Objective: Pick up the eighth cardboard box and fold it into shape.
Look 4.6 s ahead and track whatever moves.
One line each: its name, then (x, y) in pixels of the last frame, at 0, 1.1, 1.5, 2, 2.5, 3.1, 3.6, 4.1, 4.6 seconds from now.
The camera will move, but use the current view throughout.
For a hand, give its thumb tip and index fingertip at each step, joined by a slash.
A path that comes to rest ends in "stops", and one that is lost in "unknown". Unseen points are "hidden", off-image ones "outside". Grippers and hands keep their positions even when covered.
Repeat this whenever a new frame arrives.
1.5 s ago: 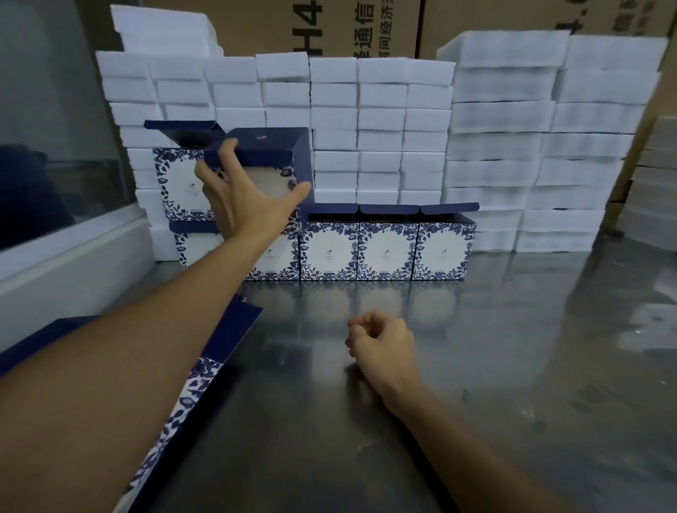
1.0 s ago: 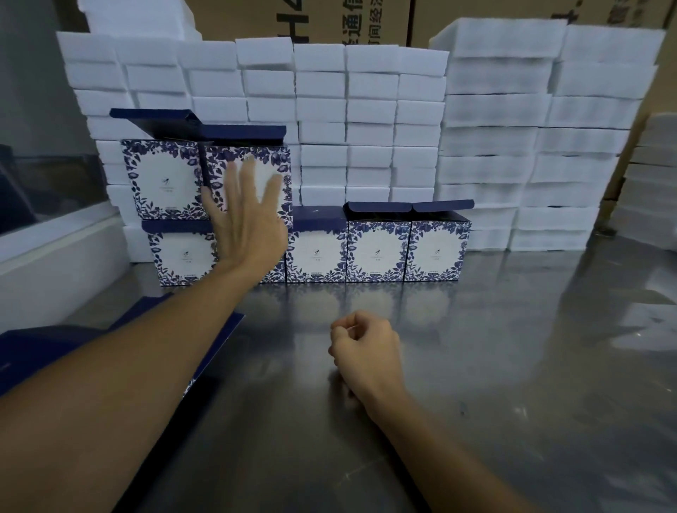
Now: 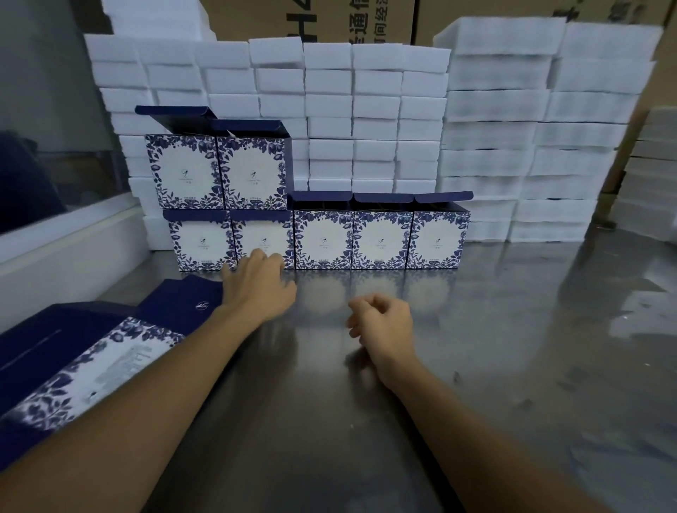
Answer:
blue and white floral cardboard box: (90, 365) (177, 313) (290, 314) (309, 315) (329, 307) (296, 304) (337, 328) (315, 317) (309, 310)
left hand: (291, 280)/(280, 267) (281, 342)/(301, 322) (249, 298)/(232, 267) (234, 317)/(224, 301) (241, 282)/(269, 289) (253, 277)/(316, 282) (291, 321)/(277, 300) (314, 312)/(269, 254) (218, 269)/(237, 288)
right hand: (357, 307)/(349, 315) (329, 307)/(306, 323) (401, 299)/(390, 304) (390, 316)/(403, 289) (406, 276)/(381, 266) (332, 303)/(317, 285) (428, 290)/(402, 276) (341, 309)/(346, 274) (399, 293)/(408, 284)

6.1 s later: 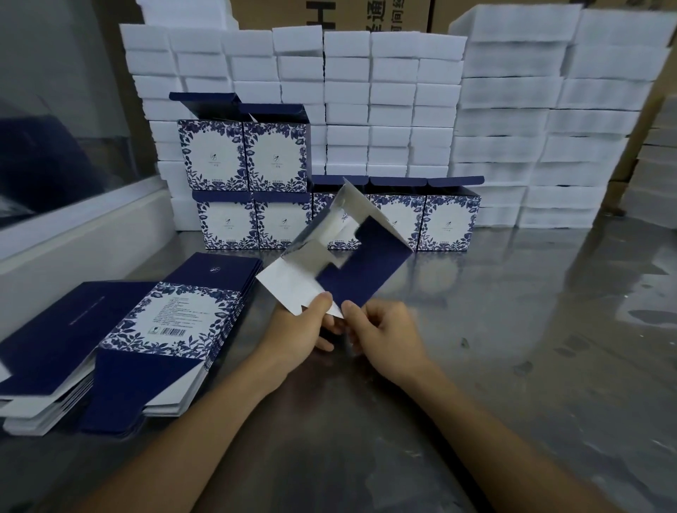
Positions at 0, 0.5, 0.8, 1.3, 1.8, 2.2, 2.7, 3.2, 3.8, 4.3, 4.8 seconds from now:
blue and white floral cardboard box: (338, 256) (344, 258) (341, 262) (335, 265) (334, 275) (335, 273) (340, 279) (336, 276) (351, 283) stops
left hand: (325, 295)/(334, 311) (325, 294)/(326, 326) (318, 292)/(327, 326) (306, 291)/(301, 305) (315, 262)/(299, 233) (330, 266)/(310, 256) (333, 262)/(314, 274) (325, 258)/(308, 273) (325, 257)/(326, 274) (321, 277)/(307, 288) (328, 298)/(316, 309)
right hand: (346, 302)/(356, 340) (371, 284)/(372, 321) (385, 277)/(380, 312) (392, 278)/(403, 281) (381, 274)/(376, 247) (373, 276)/(372, 267) (382, 275)/(385, 283) (367, 309)/(379, 316) (383, 265)/(379, 259) (385, 261)/(382, 263) (391, 264)/(382, 260)

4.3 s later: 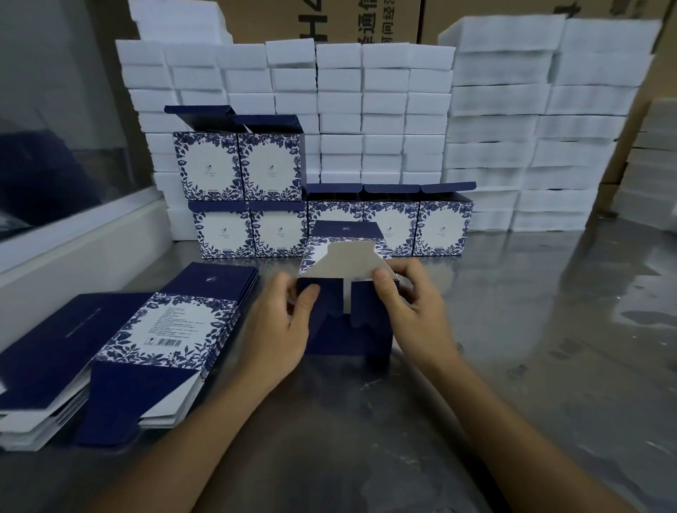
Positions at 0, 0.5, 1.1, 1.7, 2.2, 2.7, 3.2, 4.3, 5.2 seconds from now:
blue and white floral cardboard box: (345, 291) (345, 291) (351, 289) (344, 288) (337, 284) (343, 288) (346, 285) (334, 252) (331, 279)
left hand: (315, 285)/(301, 296) (322, 306)/(312, 316) (326, 330)/(303, 351) (310, 282)/(307, 257) (314, 280)/(316, 265) (316, 281)/(317, 265) (341, 308)/(319, 266) (305, 279)/(288, 257) (329, 296)/(298, 267)
right hand: (378, 268)/(374, 270) (384, 271)/(375, 267) (382, 278)/(379, 263) (376, 277)/(370, 273) (333, 282)/(326, 276) (365, 278)/(367, 275) (384, 277)/(379, 268) (367, 286)/(376, 289) (379, 273)/(364, 276)

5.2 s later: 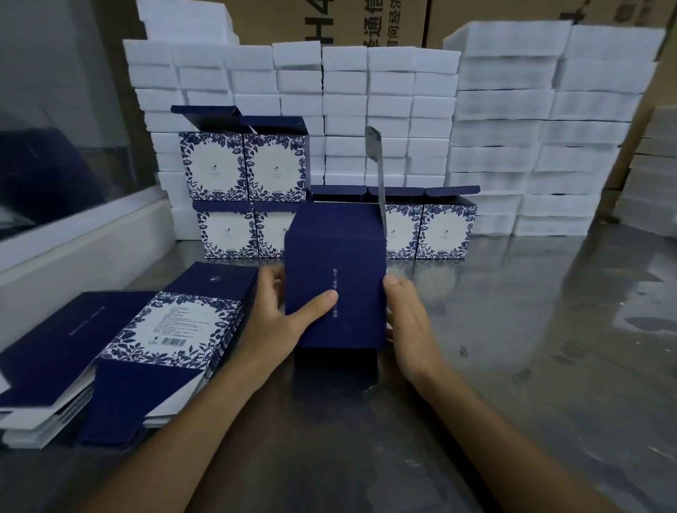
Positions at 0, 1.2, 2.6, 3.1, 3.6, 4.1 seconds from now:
blue and white floral cardboard box: (336, 280) (361, 276) (354, 284) (359, 283) (350, 285) (349, 284)
left hand: (335, 297)/(303, 268) (353, 339)/(319, 246) (369, 333)/(322, 241) (345, 291)/(348, 292) (307, 274)/(310, 286) (301, 273)/(312, 300)
right hand: (385, 275)/(369, 278) (413, 274)/(400, 307) (407, 262)/(391, 270) (419, 254)/(415, 270) (391, 262)/(414, 265) (382, 267)/(403, 262)

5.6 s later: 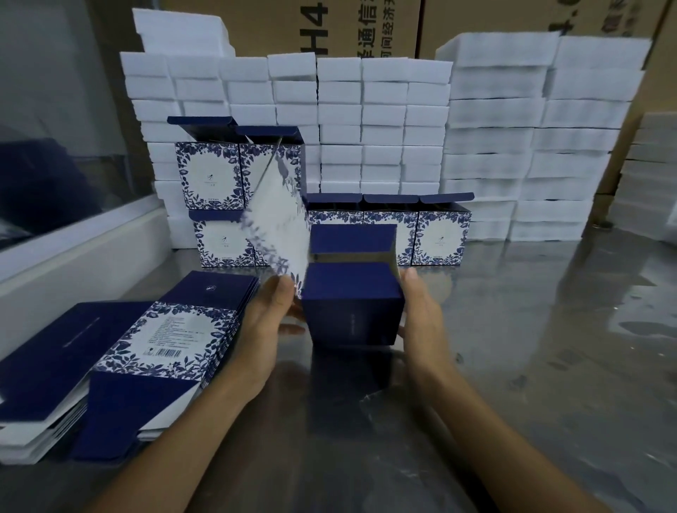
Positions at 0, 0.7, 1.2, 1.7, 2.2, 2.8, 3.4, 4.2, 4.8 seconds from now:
blue and white floral cardboard box: (349, 291) (330, 310) (349, 308) (341, 308) (349, 308) (341, 294) (339, 307) stops
left hand: (291, 278)/(309, 280) (300, 275)/(294, 281) (321, 284)/(321, 260) (325, 287)/(324, 272) (320, 286)/(321, 271) (313, 307)/(298, 276) (305, 290)/(279, 258) (317, 289)/(327, 268) (321, 288)/(327, 275)
right hand: (408, 270)/(377, 268) (383, 275)/(378, 283) (377, 283)/(370, 270) (344, 285)/(337, 283) (375, 284)/(369, 275) (363, 305)/(405, 261) (350, 316)/(410, 262) (371, 285)/(372, 273) (351, 288)/(347, 278)

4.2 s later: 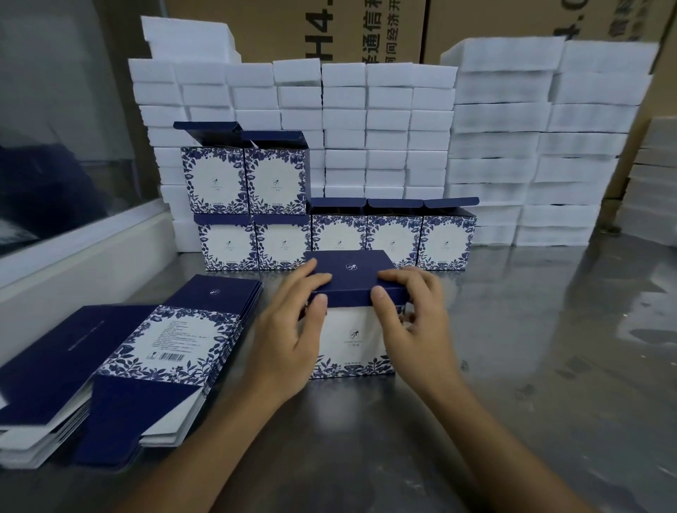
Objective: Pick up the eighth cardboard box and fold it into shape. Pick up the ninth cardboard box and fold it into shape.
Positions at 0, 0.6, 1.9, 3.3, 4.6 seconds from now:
blue and white floral cardboard box: (351, 315) (346, 315) (357, 296) (336, 177) (336, 177)
left hand: (320, 294)/(330, 274) (324, 293)/(330, 280) (332, 307)/(333, 271) (318, 329)/(310, 328) (234, 328)/(203, 330)
right hand: (374, 290)/(376, 278) (355, 293)/(351, 283) (321, 324)/(395, 262) (321, 269)/(333, 263) (388, 310)/(384, 321)

